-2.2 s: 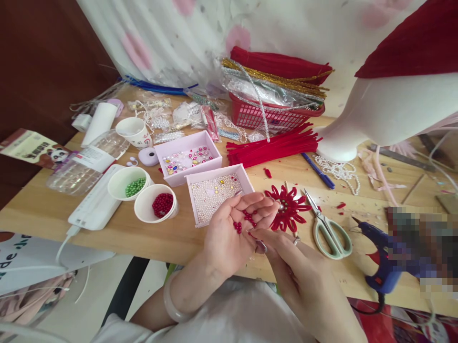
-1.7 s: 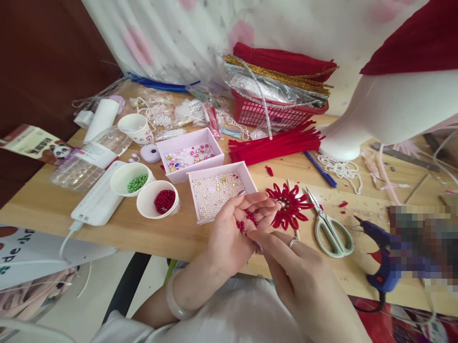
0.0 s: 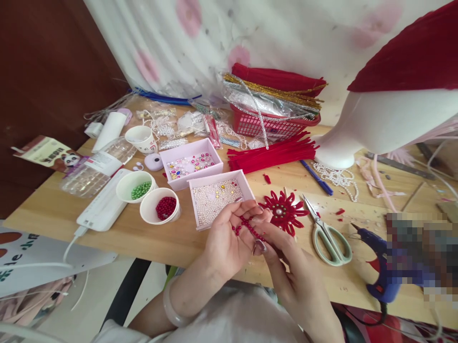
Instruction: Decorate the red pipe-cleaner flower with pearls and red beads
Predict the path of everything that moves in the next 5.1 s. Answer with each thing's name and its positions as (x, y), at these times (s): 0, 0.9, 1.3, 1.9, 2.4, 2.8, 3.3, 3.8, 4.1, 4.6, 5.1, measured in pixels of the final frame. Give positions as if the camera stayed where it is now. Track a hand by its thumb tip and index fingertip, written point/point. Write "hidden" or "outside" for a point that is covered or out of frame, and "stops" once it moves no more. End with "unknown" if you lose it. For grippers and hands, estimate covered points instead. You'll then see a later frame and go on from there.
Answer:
thin clear string with red beads: (255, 235) (260, 229) (259, 222) (263, 225) (265, 225) (266, 230) (248, 242) (244, 241) (244, 242) (247, 245) (248, 247)
left hand: (241, 203)/(252, 204) (251, 201)/(255, 206) (264, 211)/(254, 208) (263, 213)/(255, 210) (269, 223)/(261, 209) (237, 203)/(250, 199) (234, 194)/(258, 189) (238, 198)/(262, 195) (238, 198)/(262, 195) (241, 204)/(264, 202) (248, 208)/(272, 210)
right hand: (264, 245)/(252, 229) (268, 239)/(257, 228) (266, 233)/(265, 222) (264, 238)/(267, 225) (259, 236)/(266, 228) (273, 235)/(264, 232) (261, 253)/(249, 251) (257, 251)/(241, 243) (257, 251)/(239, 236) (262, 257)/(249, 251) (264, 260)/(255, 264)

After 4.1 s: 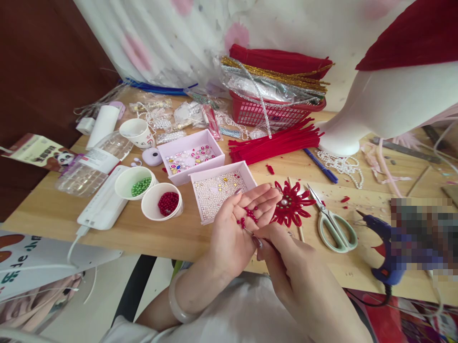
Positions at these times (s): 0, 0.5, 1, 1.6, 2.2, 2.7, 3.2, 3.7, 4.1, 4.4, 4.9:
handful of red beads: (247, 217) (250, 222) (255, 225) (251, 227) (246, 223) (244, 220) (244, 222) (244, 225) (246, 226) stops
thin clear string with red beads: (251, 234) (255, 237) (256, 240) (254, 237) (259, 229) (251, 236) (250, 238) (251, 240) (255, 239) stops
left hand: (243, 190)/(269, 186) (247, 196)/(272, 193) (254, 200)/(280, 201) (252, 203)/(277, 204) (246, 196)/(266, 193) (239, 192)/(258, 191) (239, 194)/(257, 194) (240, 196)/(260, 197) (243, 199)/(263, 201) (242, 197)/(259, 199) (247, 201)/(271, 205)
right hand: (265, 243)/(246, 228) (270, 249)/(257, 243) (272, 251)/(264, 256) (275, 248)/(260, 247) (269, 239)/(257, 229) (270, 246)/(251, 241) (270, 248)/(250, 244) (269, 251)/(251, 248) (272, 250)/(254, 246) (269, 248)/(255, 244) (264, 245)/(253, 241)

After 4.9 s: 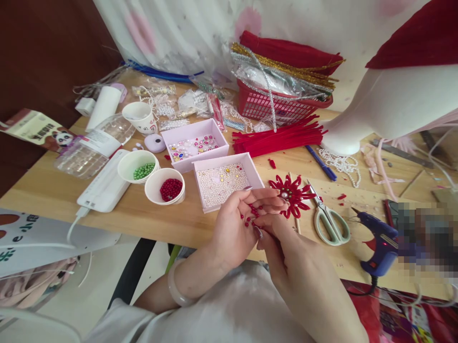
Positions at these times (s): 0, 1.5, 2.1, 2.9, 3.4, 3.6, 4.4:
handful of red beads: (250, 213) (237, 198) hidden hidden hidden hidden hidden
thin clear string with red beads: (255, 225) (259, 218) (267, 211) (252, 208) (249, 207) (249, 206) (261, 207)
left hand: (251, 190)/(276, 192) (230, 173)/(249, 170) (127, 137)/(137, 163) (122, 136)/(175, 142) (158, 152)/(144, 124) (144, 146)/(146, 122) (265, 198)/(267, 200)
right hand: (265, 233)/(254, 228) (266, 228)/(257, 220) (275, 221)/(267, 214) (262, 218)/(252, 210) (260, 218)/(248, 208) (260, 217)/(249, 207) (267, 218)/(260, 210)

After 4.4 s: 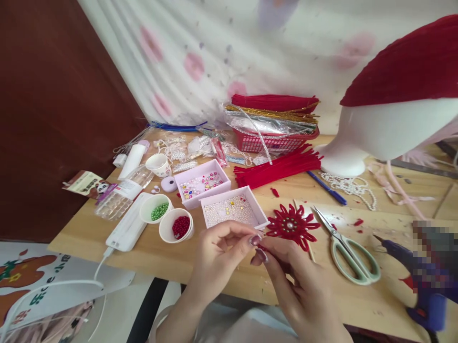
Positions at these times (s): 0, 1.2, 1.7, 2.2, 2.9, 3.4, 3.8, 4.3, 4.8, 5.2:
red pipe-cleaner flower: (291, 227) (291, 227) (291, 227) (293, 225) (290, 218) (290, 218) (290, 218) (290, 218) (311, 215) (271, 210)
thin clear string with red beads: (256, 244) (311, 260) (338, 262) (367, 249) (355, 228) (291, 230) (280, 226) (297, 236) (242, 242) (240, 237)
left hand: (259, 236)/(260, 237) (316, 252)/(314, 256) (306, 263)/(304, 261) (290, 240)/(292, 239) (288, 251)/(282, 262) (284, 228)/(291, 246) (277, 217)/(283, 233) (280, 232)/(289, 239) (240, 241)/(244, 254) (236, 235)/(242, 245)
right hand: (266, 255)/(256, 247) (311, 268)/(315, 255) (340, 272)/(336, 253) (370, 259)/(361, 244) (359, 232)/(347, 222) (298, 222)/(304, 214) (288, 227)/(284, 224) (323, 231)/(314, 219) (322, 209)/(321, 217) (282, 209)/(282, 214)

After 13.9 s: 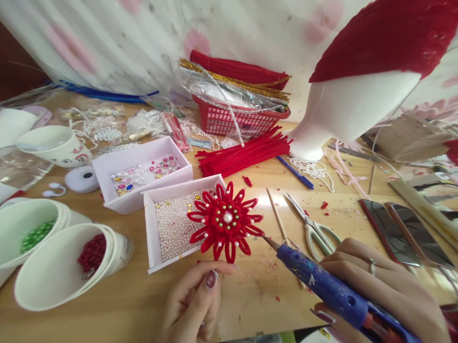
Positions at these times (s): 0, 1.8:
left hand: (213, 270)/(232, 275) outside/(294, 334)

